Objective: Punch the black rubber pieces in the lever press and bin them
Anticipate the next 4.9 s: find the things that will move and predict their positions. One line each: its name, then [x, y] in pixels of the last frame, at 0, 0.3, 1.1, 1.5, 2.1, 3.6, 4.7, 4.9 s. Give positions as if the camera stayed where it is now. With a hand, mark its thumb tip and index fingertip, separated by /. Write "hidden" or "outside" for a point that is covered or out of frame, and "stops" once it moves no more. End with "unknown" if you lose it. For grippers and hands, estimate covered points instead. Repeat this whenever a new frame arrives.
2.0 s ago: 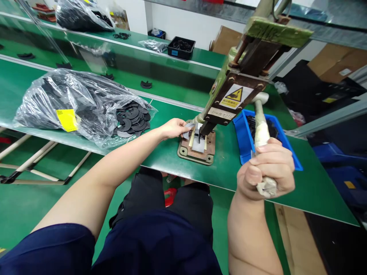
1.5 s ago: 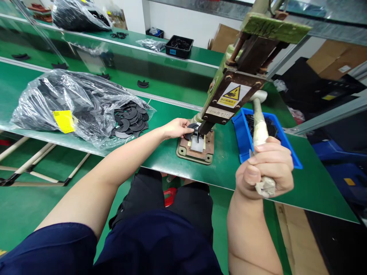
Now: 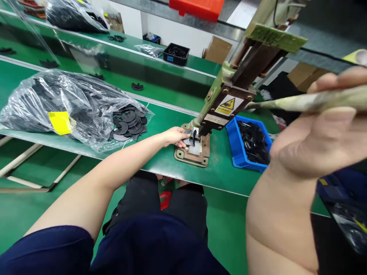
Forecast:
press lever with taped handle: [313, 102] [324, 99] stops
curved black rubber piece: [190, 137] [180, 152] [188, 176] [193, 180] [176, 133] [175, 95] stops
thin black strip: hidden hidden hidden hidden hidden hidden [203, 168] [199, 178]
left hand: [195, 136]/[188, 138] [188, 148]/[178, 150] [188, 161]/[179, 159] [192, 165]/[180, 169] [173, 128]/[167, 130] [174, 126]/[171, 131] [189, 163]/[187, 157] [192, 183]/[197, 174]
right hand: [260, 126]/[273, 111] [200, 158]/[207, 147] [190, 173]/[190, 168] [191, 176]/[190, 172] [220, 168]/[221, 162] [243, 144]/[248, 142] [210, 173]/[213, 171] [197, 180]/[201, 178]

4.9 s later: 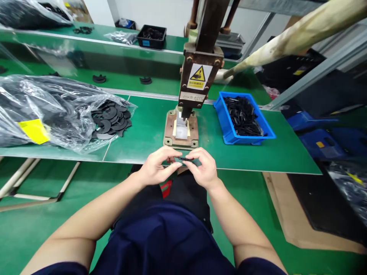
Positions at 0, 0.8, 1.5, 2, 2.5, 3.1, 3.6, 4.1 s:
press lever with taped handle: [290, 42] [328, 19] [228, 109] [229, 106] [228, 106] [229, 107] [231, 108] [234, 107]
thin black strip: [182, 159] [180, 123] stops
curved black rubber piece: hidden hidden hidden hidden [116, 115] [174, 120] [178, 126] [180, 126]
left hand: [179, 165]/[182, 156] [173, 123]/[176, 122] [176, 125]/[181, 125] [126, 124]/[120, 120] [122, 116]/[119, 117] [180, 122]/[174, 123] [184, 121]/[178, 121] [186, 121]/[182, 122]

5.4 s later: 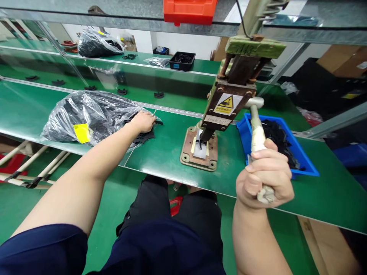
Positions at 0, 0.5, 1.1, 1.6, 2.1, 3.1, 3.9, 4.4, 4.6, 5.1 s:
press lever with taped handle: [258, 139] [258, 139] [257, 139] [258, 138] [258, 139] [259, 139] hidden hidden hidden [297, 91]
thin black strip: [201, 141] [201, 141] [201, 141] [201, 141] [201, 141] [201, 141] [201, 140] [181, 162] [184, 174] [194, 185]
curved black rubber piece: [201, 142] [201, 142] [201, 142] [201, 142] [201, 142] [201, 142] [199, 138] [176, 159] [177, 173] [192, 185]
curved black rubber piece: [155, 121] [186, 133] [188, 139] [195, 135] [194, 138] [194, 137] [199, 141] [180, 157] [181, 169] [187, 177]
left hand: [155, 124]/[154, 122] [189, 141]/[183, 134] [197, 139]/[192, 139] [201, 139]/[192, 139] [200, 140]/[191, 138] [200, 140]/[193, 138] [200, 139]/[197, 140] [175, 157]/[169, 159] [179, 169]/[171, 171] [191, 179]/[181, 180]

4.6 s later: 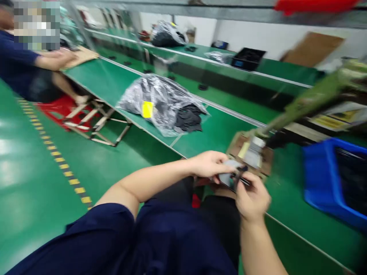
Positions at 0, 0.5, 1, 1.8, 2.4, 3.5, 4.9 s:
thin black strip: [244, 180] [257, 195] [254, 190] [252, 195] hidden hidden hidden
curved black rubber piece: [239, 176] [255, 194] [247, 184] [249, 191] hidden hidden hidden
curved black rubber piece: [229, 173] [251, 189] [249, 183] [255, 190] [257, 191] [241, 102] [241, 102]
left hand: [246, 173]/[229, 171] [260, 188]/[241, 185] [255, 179]/[237, 176] [250, 181]/[237, 184] [254, 177]/[238, 177] [239, 117]/[235, 117] [228, 140]/[226, 143]
right hand: [236, 181]/[241, 178] [244, 188]/[245, 188] [245, 189]/[247, 184] [242, 193]/[244, 189] [245, 194]/[249, 190] [284, 202]/[282, 199] unknown

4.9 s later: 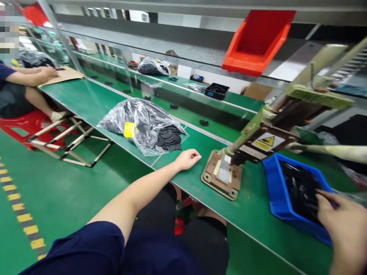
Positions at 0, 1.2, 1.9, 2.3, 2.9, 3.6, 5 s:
press lever with taped handle: [341, 152] [341, 152] [329, 186] [292, 181] stops
thin black strip: hidden [219, 198] [225, 169] stops
curved black rubber piece: hidden hidden hidden hidden [180, 145] [214, 157] [224, 165]
left hand: [199, 156]/[198, 159] [209, 195]/[212, 195] [219, 167]/[223, 169] [207, 161]/[209, 159] [182, 147]/[180, 146] [220, 164]/[214, 162] [231, 168]/[226, 168]

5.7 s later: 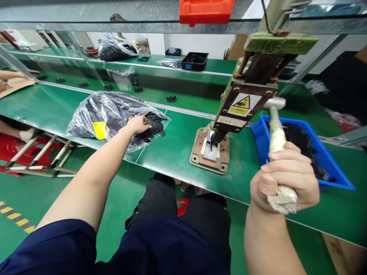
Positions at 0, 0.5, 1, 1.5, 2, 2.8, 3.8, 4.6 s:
press lever with taped handle: [278, 141] [275, 143] [276, 142] [276, 143] [276, 143] [275, 142] outside outside
thin black strip: [212, 144] [212, 144] [212, 144] [212, 144] [212, 144] [212, 144] [209, 160] [213, 174]
curved black rubber piece: [212, 144] [212, 144] [212, 144] [212, 144] [212, 144] [212, 144] [207, 157] [206, 173]
curved black rubber piece: [149, 122] [171, 130] [198, 141] [202, 137] [205, 139] [204, 141] [195, 156] [196, 172]
left hand: [150, 128]/[146, 122] [172, 132]/[171, 127] [196, 144]/[194, 142] [204, 143]/[199, 142] [209, 142]/[203, 141] [211, 142]/[202, 143] [200, 154]/[189, 157] [204, 172]/[194, 172]
right hand: [261, 175]/[267, 179] [263, 174]/[267, 179] [262, 175]/[266, 179] [264, 176]/[268, 180] [262, 175]/[268, 180] [264, 173]/[269, 180] [208, 167]/[211, 157] [205, 179]/[205, 174]

